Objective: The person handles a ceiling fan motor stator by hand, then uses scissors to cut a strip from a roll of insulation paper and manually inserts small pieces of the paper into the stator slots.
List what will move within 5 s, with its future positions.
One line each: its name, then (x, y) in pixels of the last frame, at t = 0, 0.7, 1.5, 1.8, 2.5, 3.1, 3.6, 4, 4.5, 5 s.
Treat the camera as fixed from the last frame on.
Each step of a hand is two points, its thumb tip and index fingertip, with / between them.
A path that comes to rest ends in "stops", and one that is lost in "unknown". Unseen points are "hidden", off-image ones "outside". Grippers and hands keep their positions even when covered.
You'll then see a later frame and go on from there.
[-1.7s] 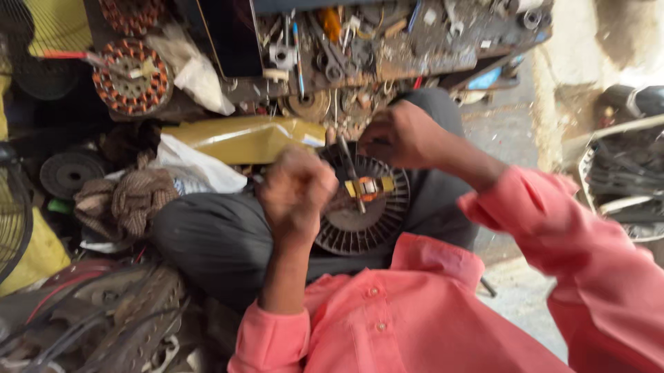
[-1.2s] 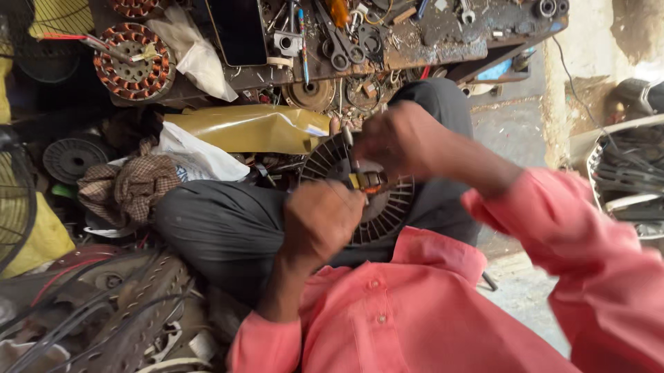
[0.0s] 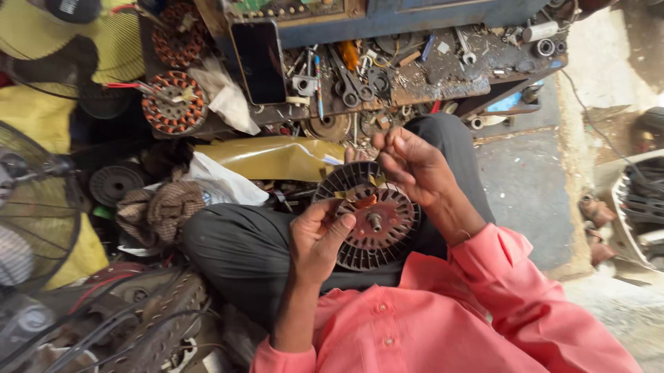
fan motor stator with shaft: (375, 220) (365, 209) (367, 207) (364, 218) (375, 212) (360, 212) (341, 211) (338, 164) (371, 210) (348, 244)
round ribbed wire spool: (365, 216) (365, 216) (365, 216) (365, 216) (365, 216) (357, 219) (343, 203) (330, 164) (353, 203) (353, 235)
left hand: (350, 217)/(351, 201) (354, 201)/(344, 181) (353, 237)/(344, 213) (344, 234)/(336, 222) (372, 220)/(369, 213) (354, 171)/(340, 167) (340, 146)/(335, 165) (309, 75)/(301, 107) (349, 130)/(329, 149) (351, 188)/(340, 193)
right hand: (399, 138)/(395, 141) (379, 180)/(354, 181) (384, 211)/(362, 201) (371, 236)/(360, 208) (365, 239)/(359, 212) (397, 177)/(404, 154) (384, 217)/(388, 193) (401, 196)/(393, 155) (413, 241)/(405, 202) (392, 269)/(392, 247)

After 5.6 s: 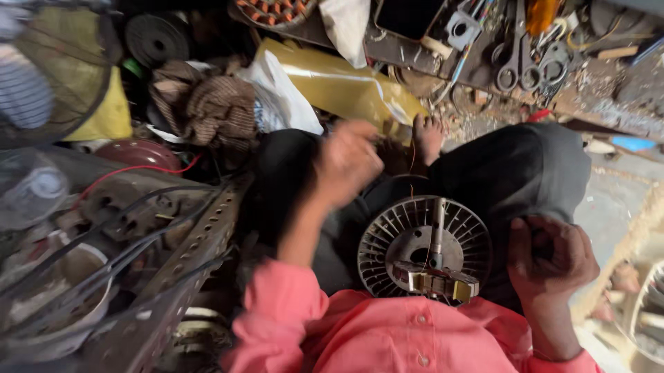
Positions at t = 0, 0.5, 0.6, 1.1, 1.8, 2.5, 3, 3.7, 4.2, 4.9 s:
roll of yellow insulation paper: (337, 91) (355, 100) (356, 101) (287, 104) (305, 156) (305, 165) (301, 166) (301, 164) (308, 162) (307, 170)
dark-handled scissors: (518, 60) (518, 60) (518, 60) (522, 48) (422, 165) (321, 284) (320, 282) (314, 273) (313, 275) (314, 286)
left hand: (382, 157)/(380, 126) (330, 26)/(317, 14) (323, 33)/(308, 23) (273, 135)/(257, 106) (289, 210)/(277, 189) (296, 226)/(283, 203) (295, 229)/(283, 205) (284, 228)/(275, 212) (285, 228)/(278, 219) (301, 230)/(300, 214)
right hand: (520, 227)/(531, 229) (533, 214)/(544, 218) (544, 171)/(556, 176) (506, 65)/(532, 30) (503, 234)/(505, 179) (343, 312)/(323, 274) (340, 315)/(319, 276) (329, 313)/(310, 275) (328, 311)/(308, 271) (321, 316)/(303, 276)

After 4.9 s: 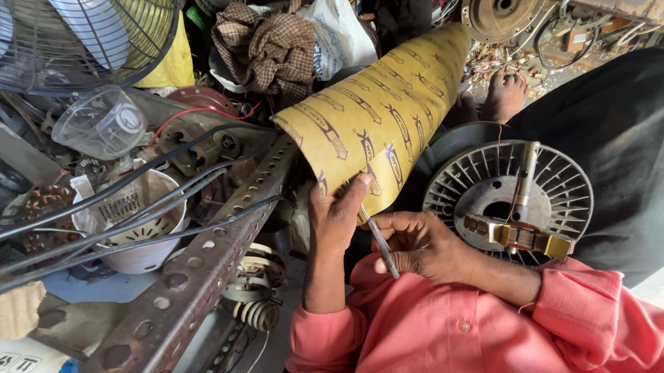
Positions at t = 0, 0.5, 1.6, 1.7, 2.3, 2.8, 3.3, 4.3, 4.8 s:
fan motor stator with shaft: (517, 235) (517, 235) (517, 235) (517, 235) (517, 235) (517, 235) (517, 235) (547, 218) (554, 214)
roll of yellow insulation paper: (376, 112) (366, 112) (382, 109) (380, 107) (388, 107) (389, 110) (424, 96) stops
dark-handled scissors: (377, 235) (377, 247) (392, 231) (390, 230) (386, 229) (386, 223) (430, 270) (556, 287) (556, 287)
small yellow insulation paper strip: hidden hidden (330, 178) (329, 178) (312, 174) (302, 177) (292, 180) (418, 260) (437, 254)
small yellow insulation paper strip: hidden hidden hidden hidden (360, 193) (366, 199) (340, 200) (497, 270) (523, 254)
left hand: (364, 178)/(362, 162) (342, 168)/(346, 155) (357, 170)/(357, 160) (358, 173)/(357, 162) (349, 167)/(344, 156) (351, 173)/(346, 163) (324, 174)/(321, 163) (471, 262)/(466, 251) (489, 246)/(483, 241)
right hand: (380, 267)/(361, 227) (393, 293)/(376, 259) (399, 274)/(378, 235) (398, 272)/(380, 235) (396, 272)/(375, 235) (395, 261)/(379, 228) (461, 307)/(439, 252) (557, 228)/(576, 208) (573, 243)/(584, 203)

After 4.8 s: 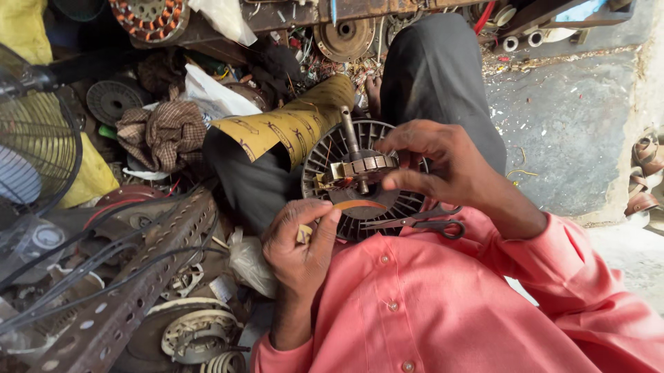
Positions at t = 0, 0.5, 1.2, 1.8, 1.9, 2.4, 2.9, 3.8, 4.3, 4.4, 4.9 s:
small yellow insulation paper strip: (304, 234) hidden hidden hidden hidden hidden hidden (355, 217) hidden hidden hidden
small yellow insulation paper strip: (359, 205) (383, 179) (391, 175) (391, 167) (388, 164) (387, 167) (379, 168) hidden hidden hidden (376, 163)
left hand: (335, 210)/(324, 208) (371, 197)/(368, 194) (381, 187)/(380, 177) (378, 182)/(381, 161) (369, 176)/(374, 149) (371, 174)/(361, 111) (384, 256)/(366, 209) (385, 169)/(377, 169) (379, 193)/(377, 191) (387, 193)/(388, 188) (378, 170)/(358, 118)
right hand: (394, 182)/(388, 150) (401, 194)/(402, 182) (399, 199)/(408, 171) (397, 186)/(410, 157) (393, 184)/(410, 149) (386, 181)/(386, 137) (375, 188)/(374, 158) (371, 186)/(367, 160) (380, 182)/(374, 169) (379, 181)/(374, 170) (386, 183)/(387, 161)

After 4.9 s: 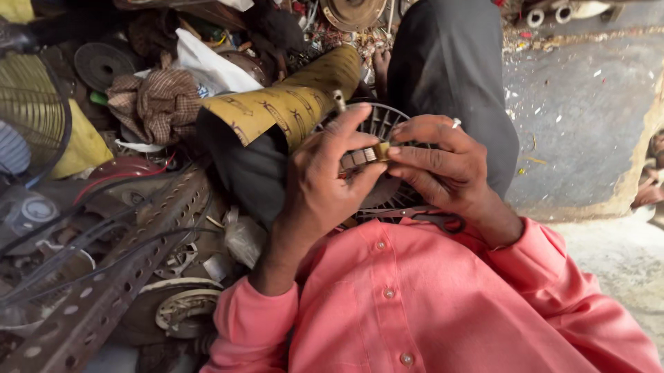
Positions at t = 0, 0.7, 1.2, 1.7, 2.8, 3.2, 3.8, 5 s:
small yellow insulation paper strip: hidden hidden (334, 214) (367, 182) (356, 166) (342, 157) hidden hidden
small yellow insulation paper strip: (382, 151) (386, 147) (406, 143) (406, 148) (401, 146) (400, 149) (399, 153) (396, 161)
left hand: (383, 159)/(365, 102) (385, 174)/(381, 154) (326, 209)/(317, 196) (347, 189)/(340, 184) (363, 170)/(344, 169) (344, 167)/(297, 112) (354, 175)/(360, 162) (362, 179)/(348, 178)
right hand: (391, 173)/(394, 150) (392, 159)/(391, 140) (402, 162)/(407, 130) (402, 186)/(400, 174) (374, 176)/(381, 159) (364, 172)/(360, 105) (366, 177)/(366, 119) (367, 184)/(361, 130)

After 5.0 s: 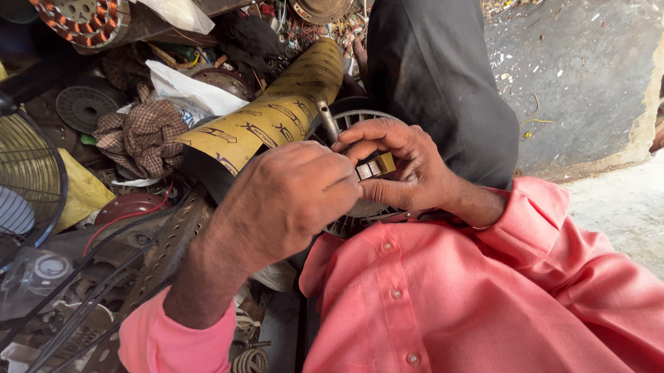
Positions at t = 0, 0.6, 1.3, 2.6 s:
fan motor stator with shaft: (359, 171) (355, 166) (349, 162) (357, 159)
small yellow insulation paper strip: (386, 163) (384, 154) hidden (384, 145)
left hand: (350, 197)/(335, 198) (344, 201)/(328, 210) (348, 172)/(328, 149) (348, 177)/(346, 163)
right hand: (359, 193)/(343, 139) (360, 183)/(351, 139) (370, 184)/(356, 164) (385, 161)/(391, 149)

